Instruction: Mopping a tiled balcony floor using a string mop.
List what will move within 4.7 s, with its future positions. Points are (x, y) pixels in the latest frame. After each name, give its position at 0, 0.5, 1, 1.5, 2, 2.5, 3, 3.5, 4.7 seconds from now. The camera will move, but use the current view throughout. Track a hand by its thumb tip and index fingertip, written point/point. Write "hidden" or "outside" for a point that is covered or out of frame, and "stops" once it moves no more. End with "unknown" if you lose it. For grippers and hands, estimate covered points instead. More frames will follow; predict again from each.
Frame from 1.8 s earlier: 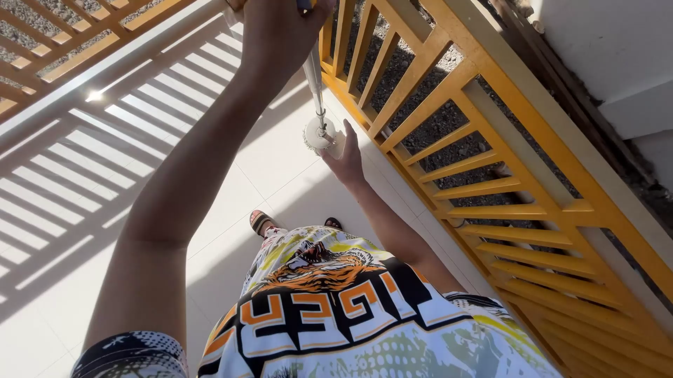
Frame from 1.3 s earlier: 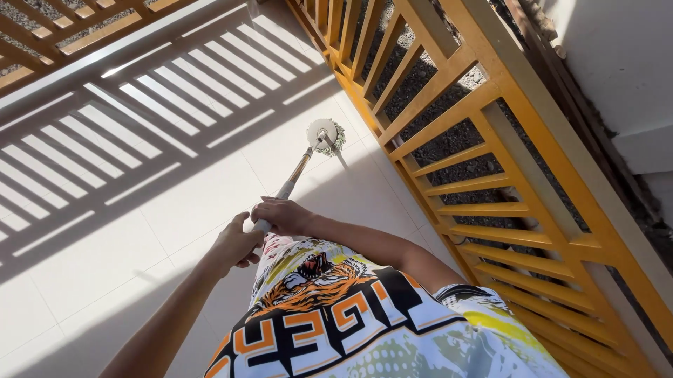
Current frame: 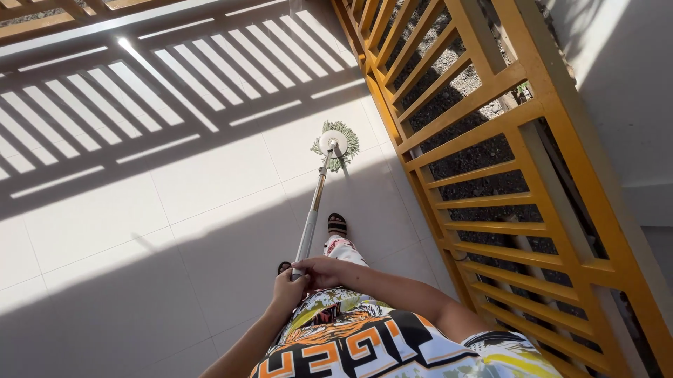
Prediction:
string mop with metal handle: (319, 189) (344, 91) (333, 85) (317, 14) (290, 13) outside outside (289, 6) (314, 138)
left hand: (307, 277)/(307, 276) (352, 150)/(351, 155) (346, 173)/(345, 177) (333, 98)/(335, 104) (300, 94)/(301, 101) (315, 35)/(317, 40) (319, 18)/(315, 24) (342, 60)/(338, 66) (387, 205)/(378, 208)
right hand: (292, 266)/(291, 275) (330, 139)/(332, 149) (326, 166)/(330, 174) (317, 68)/(324, 78) (282, 86)/(289, 99) (302, 49)/(305, 55) (300, 33)/(306, 36) (332, 75)/(338, 77) (377, 210)/(367, 217)

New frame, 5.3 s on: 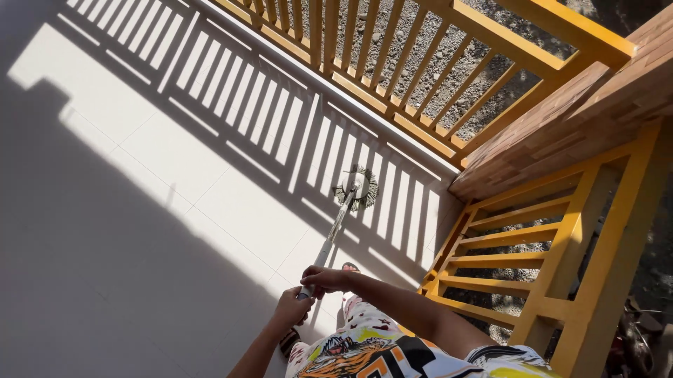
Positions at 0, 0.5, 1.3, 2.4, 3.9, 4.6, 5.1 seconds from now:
string mop with metal handle: (340, 219) (354, 194) (244, 313) (331, 143) (221, 188) (238, 149) (321, 96)
left hand: (311, 300)/(312, 297) (332, 251)/(332, 255) outside (315, 197)/(310, 199) (158, 259)/(160, 259) (193, 207)/(195, 212) (295, 140)/(290, 146)
right hand: (300, 282)/(302, 282) (326, 236)/(323, 233) outside (317, 199)/(311, 187) (178, 266)/(162, 254) (202, 210)/(200, 207) (295, 140)/(290, 136)

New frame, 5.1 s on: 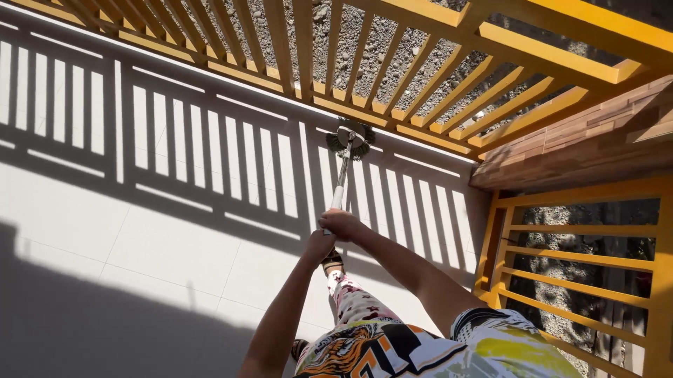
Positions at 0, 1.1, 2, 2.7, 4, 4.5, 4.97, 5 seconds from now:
string mop with metal handle: (344, 170) (333, 255) (359, 351) outside outside (305, 360) outside outside
left hand: (336, 235)/(332, 242) (294, 352)/(290, 351) outside outside outside outside outside outside
right hand: (331, 228)/(324, 227) (291, 325)/(291, 323) outside outside outside outside outside outside

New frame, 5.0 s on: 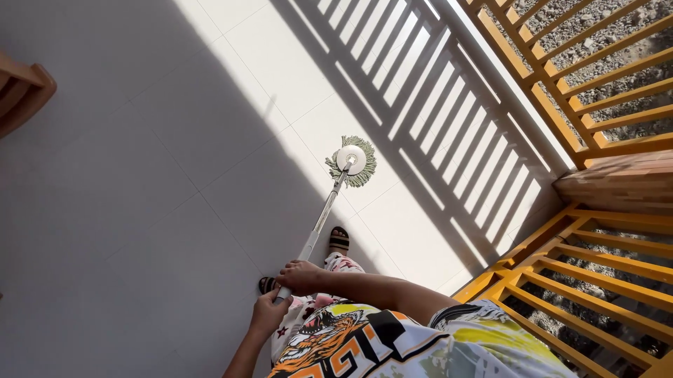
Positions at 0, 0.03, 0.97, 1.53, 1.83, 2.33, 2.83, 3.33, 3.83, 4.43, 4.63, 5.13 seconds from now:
string mop with metal handle: (331, 197) (334, 195) (269, 195) (256, 173) (299, 134) (357, 86) (335, 109) (328, 92) (207, 140) (210, 125) (245, 105) (324, 73)
left hand: (292, 297)/(289, 288) (294, 294)/(293, 285) (183, 265)/(184, 269) (179, 244)/(179, 250) (238, 190)/(235, 196) (292, 132)/(292, 133) (263, 178)/(262, 176) (258, 137)/(253, 142) (92, 192)/(99, 182) (114, 176)/(124, 171) (154, 154)/(166, 152) (264, 113)/(263, 111)
right hand: (291, 287)/(283, 282) (293, 285)/(285, 280) (188, 262)/(188, 254) (184, 240)/(185, 234) (242, 186)/(242, 184) (298, 137)/(294, 131) (266, 172)/(266, 165) (266, 147)/(264, 127) (108, 190)/(97, 176) (136, 170)/(135, 162) (179, 155)/(179, 145) (275, 121)/(272, 104)

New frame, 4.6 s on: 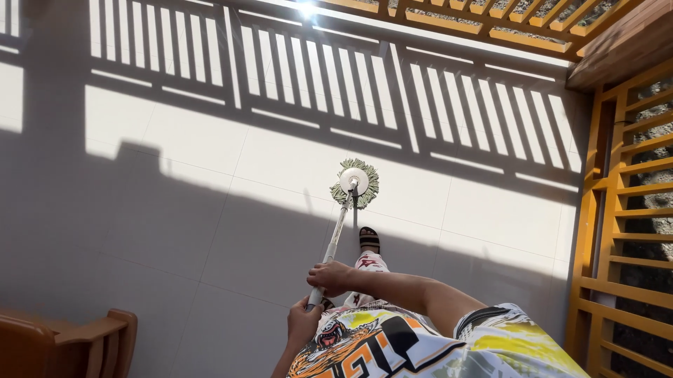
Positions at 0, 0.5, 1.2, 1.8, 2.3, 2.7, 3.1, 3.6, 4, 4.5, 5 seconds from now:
string mop with metal handle: (342, 215) (373, 146) (307, 237) (271, 243) (313, 154) (326, 130) (284, 170) (287, 143) (236, 181) (168, 224) (201, 148)
left hand: (320, 306)/(320, 298) (360, 210)/(352, 209) (258, 338)/(254, 344) (245, 349)/(244, 359) (293, 222)/(292, 226) (292, 200)/(290, 203) (257, 265)/(257, 270) (267, 200)/(267, 210) (193, 259)/(191, 268) (131, 321)/(124, 331) (167, 219)/(173, 224)
right hand: (320, 292)/(313, 285) (358, 209)/(348, 198) (263, 325)/(256, 319) (249, 334)/(239, 330) (300, 216)/(292, 209) (306, 202)/(299, 193) (266, 260)/(259, 256) (279, 202)/(272, 198) (208, 255)/(198, 251) (148, 315)/(140, 311) (191, 222)/(181, 217)

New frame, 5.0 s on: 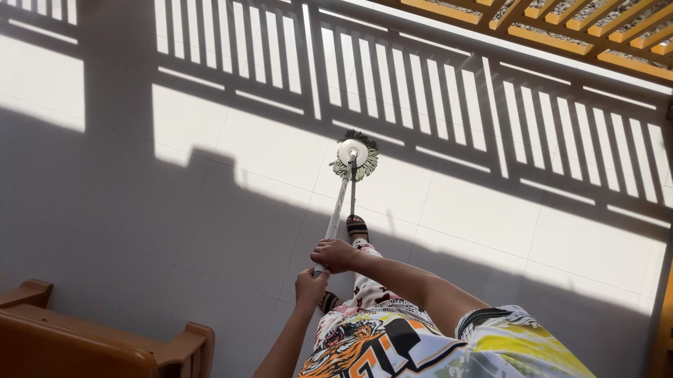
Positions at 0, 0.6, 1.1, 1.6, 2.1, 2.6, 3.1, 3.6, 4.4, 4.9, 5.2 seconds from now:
string mop with metal handle: (343, 189) (363, 151) (373, 132) (338, 210) (324, 260) (326, 249) (319, 223) (342, 169) (362, 197) (370, 193) (309, 209)
left hand: (326, 273)/(325, 275) (343, 229)/(340, 236) (351, 194)/(350, 202) (299, 300)/(293, 300) (277, 332)/(276, 336) (280, 333)/(274, 340) (298, 306)/(296, 312) (322, 238)/(319, 242) (329, 281)/(327, 281) (326, 263)/(326, 264) (251, 296)/(247, 295)
right hand: (326, 265)/(318, 260) (333, 231)/(330, 226) (344, 191)/(342, 190) (292, 284)/(288, 275) (280, 315)/(278, 309) (280, 318)/(275, 311) (296, 294)/(291, 290) (319, 238)/(310, 223) (326, 269)/(318, 261) (319, 247)/(321, 242) (247, 284)/(244, 278)

